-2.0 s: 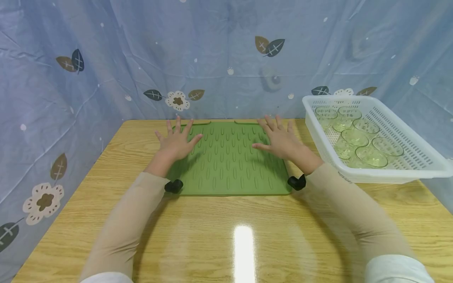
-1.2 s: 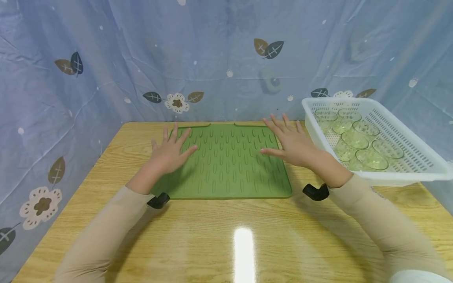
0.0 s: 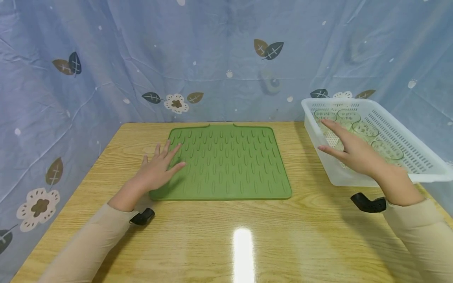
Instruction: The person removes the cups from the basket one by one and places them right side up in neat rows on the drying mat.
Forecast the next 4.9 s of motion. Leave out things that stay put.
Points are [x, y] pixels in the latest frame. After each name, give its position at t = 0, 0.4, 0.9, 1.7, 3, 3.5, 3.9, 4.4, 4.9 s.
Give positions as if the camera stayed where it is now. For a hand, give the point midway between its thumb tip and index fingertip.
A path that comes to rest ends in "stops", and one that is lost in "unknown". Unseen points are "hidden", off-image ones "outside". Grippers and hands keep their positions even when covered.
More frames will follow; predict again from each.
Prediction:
clear green glass cup: [368, 162] [368, 162] [368, 162] [368, 162] [363, 161] [364, 159] [366, 154] [368, 146] [363, 138]
right hand: [322, 133] [345, 138] [364, 153] [371, 156] [365, 161] [367, 157] [367, 149] [369, 139] [362, 132]

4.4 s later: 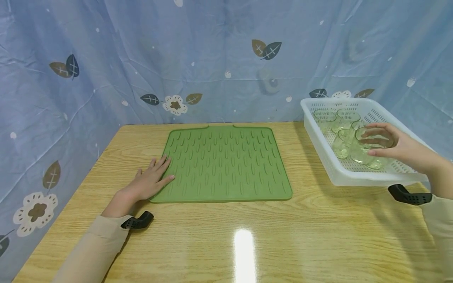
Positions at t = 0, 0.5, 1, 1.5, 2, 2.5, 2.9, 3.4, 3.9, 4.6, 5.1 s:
clear green glass cup: [368, 145] [364, 137] [348, 132] [322, 131] [295, 129] [265, 128] [243, 126] [219, 130] [206, 134] [200, 139] [199, 141]
right hand: [369, 138] [362, 131] [347, 127] [319, 125] [292, 120] [263, 120] [240, 118] [216, 123] [202, 125] [197, 130] [196, 132]

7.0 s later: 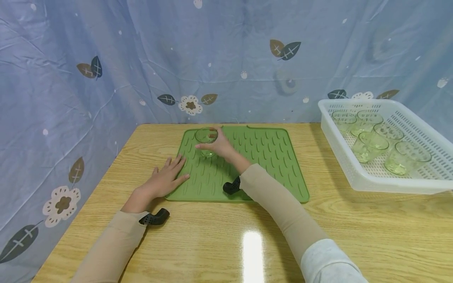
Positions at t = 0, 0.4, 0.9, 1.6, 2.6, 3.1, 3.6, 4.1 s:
right hand: [204, 135] [207, 135] [222, 130] [245, 123] [313, 128] [344, 131] [375, 134] [404, 137]

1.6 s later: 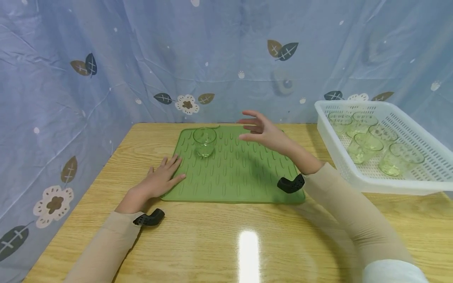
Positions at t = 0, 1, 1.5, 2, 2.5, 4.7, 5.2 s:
right hand: [242, 123] [309, 129] [340, 132] [371, 135] [399, 139] unknown

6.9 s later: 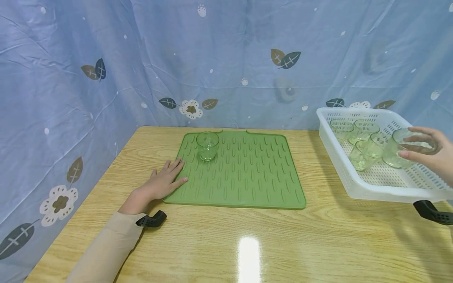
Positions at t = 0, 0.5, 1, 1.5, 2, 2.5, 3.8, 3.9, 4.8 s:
clear green glass cup: [406, 149] [400, 138] [382, 136] [357, 133] [336, 132] [311, 132] [267, 136] [265, 136] [244, 145]
right hand: [409, 138] [403, 127] [381, 125] [355, 126] [334, 124] [309, 124] [266, 128] [263, 129] [241, 137]

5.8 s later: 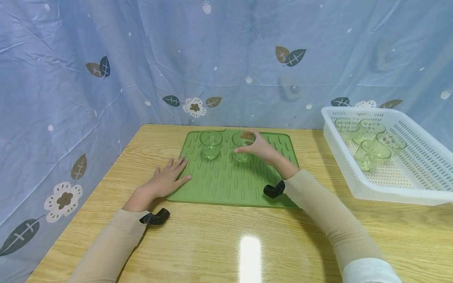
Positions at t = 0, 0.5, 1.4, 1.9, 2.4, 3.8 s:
right hand: [241, 140] [239, 141] [239, 142] [247, 139] [258, 134] [324, 139]

